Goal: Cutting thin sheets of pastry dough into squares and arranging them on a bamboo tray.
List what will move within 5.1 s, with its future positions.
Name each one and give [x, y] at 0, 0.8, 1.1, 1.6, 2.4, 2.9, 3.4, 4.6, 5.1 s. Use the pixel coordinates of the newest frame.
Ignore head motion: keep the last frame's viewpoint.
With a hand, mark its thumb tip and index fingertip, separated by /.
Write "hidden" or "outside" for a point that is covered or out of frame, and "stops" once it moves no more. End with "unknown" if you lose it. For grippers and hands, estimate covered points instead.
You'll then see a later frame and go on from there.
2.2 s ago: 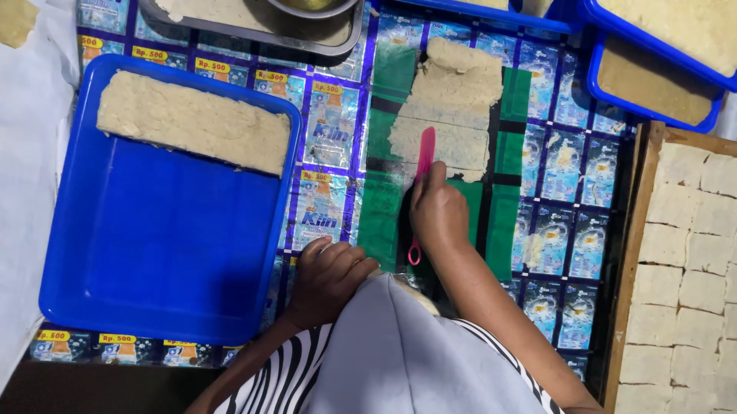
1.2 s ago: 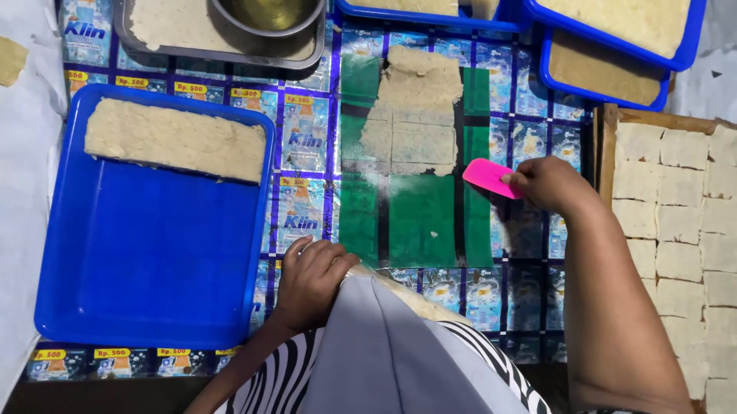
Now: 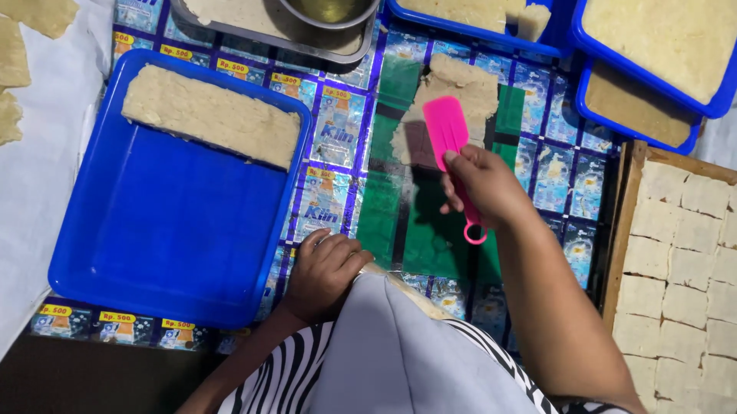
pink plastic spatula: [456, 163] [420, 192] [452, 133] [531, 175] [498, 177] [458, 179] [494, 191] [485, 198] [459, 175]
left hand: [370, 254]/[369, 255] [371, 256]/[370, 256] [371, 256]/[369, 256] [373, 253]/[373, 254] [379, 267]/[375, 258] [382, 277]/[373, 254] [379, 271]/[375, 254] [416, 193]/[425, 186] [429, 118]/[434, 140]
right hand: [447, 153]/[446, 171] [415, 161]/[410, 192] [450, 106]/[448, 132] [525, 178]/[521, 180] [504, 164]/[489, 174] [452, 196]/[461, 196] [493, 190]/[490, 202] [487, 195]/[476, 200] [455, 190]/[459, 193]

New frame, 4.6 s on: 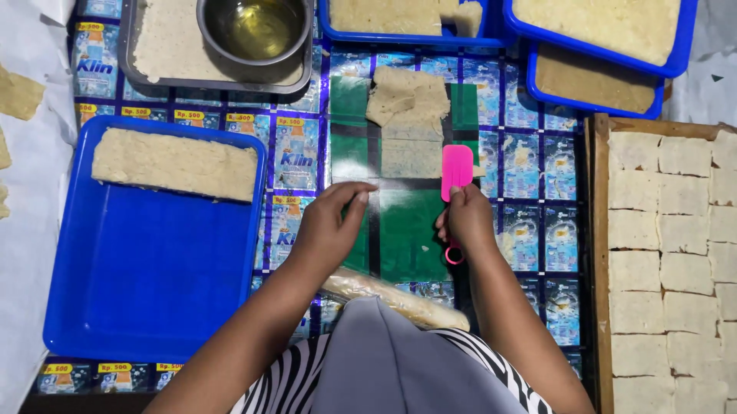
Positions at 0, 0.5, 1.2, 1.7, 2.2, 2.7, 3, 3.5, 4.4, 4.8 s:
pink plastic spatula: [456, 193] [421, 175] [394, 169] [362, 143] [371, 157] [564, 276] outside outside outside outside
thin dough square: [411, 159] [418, 157] [350, 153] [353, 166] [370, 180] [514, 284] [688, 383] outside outside outside
left hand: [366, 199]/[377, 191] [383, 127]/[397, 146] [323, 138]/[328, 135] [332, 159]/[337, 155] [359, 171]/[357, 158] [398, 240]/[401, 206] [393, 234]/[393, 213] [395, 233]/[396, 217] [379, 221]/[380, 211] [374, 225]/[372, 214]
right hand: [457, 190]/[449, 197] [419, 190]/[426, 193] [376, 199]/[392, 203] [378, 163]/[350, 137] [391, 180]/[370, 164] [534, 284]/[525, 291] [727, 368]/[707, 386] outside outside outside

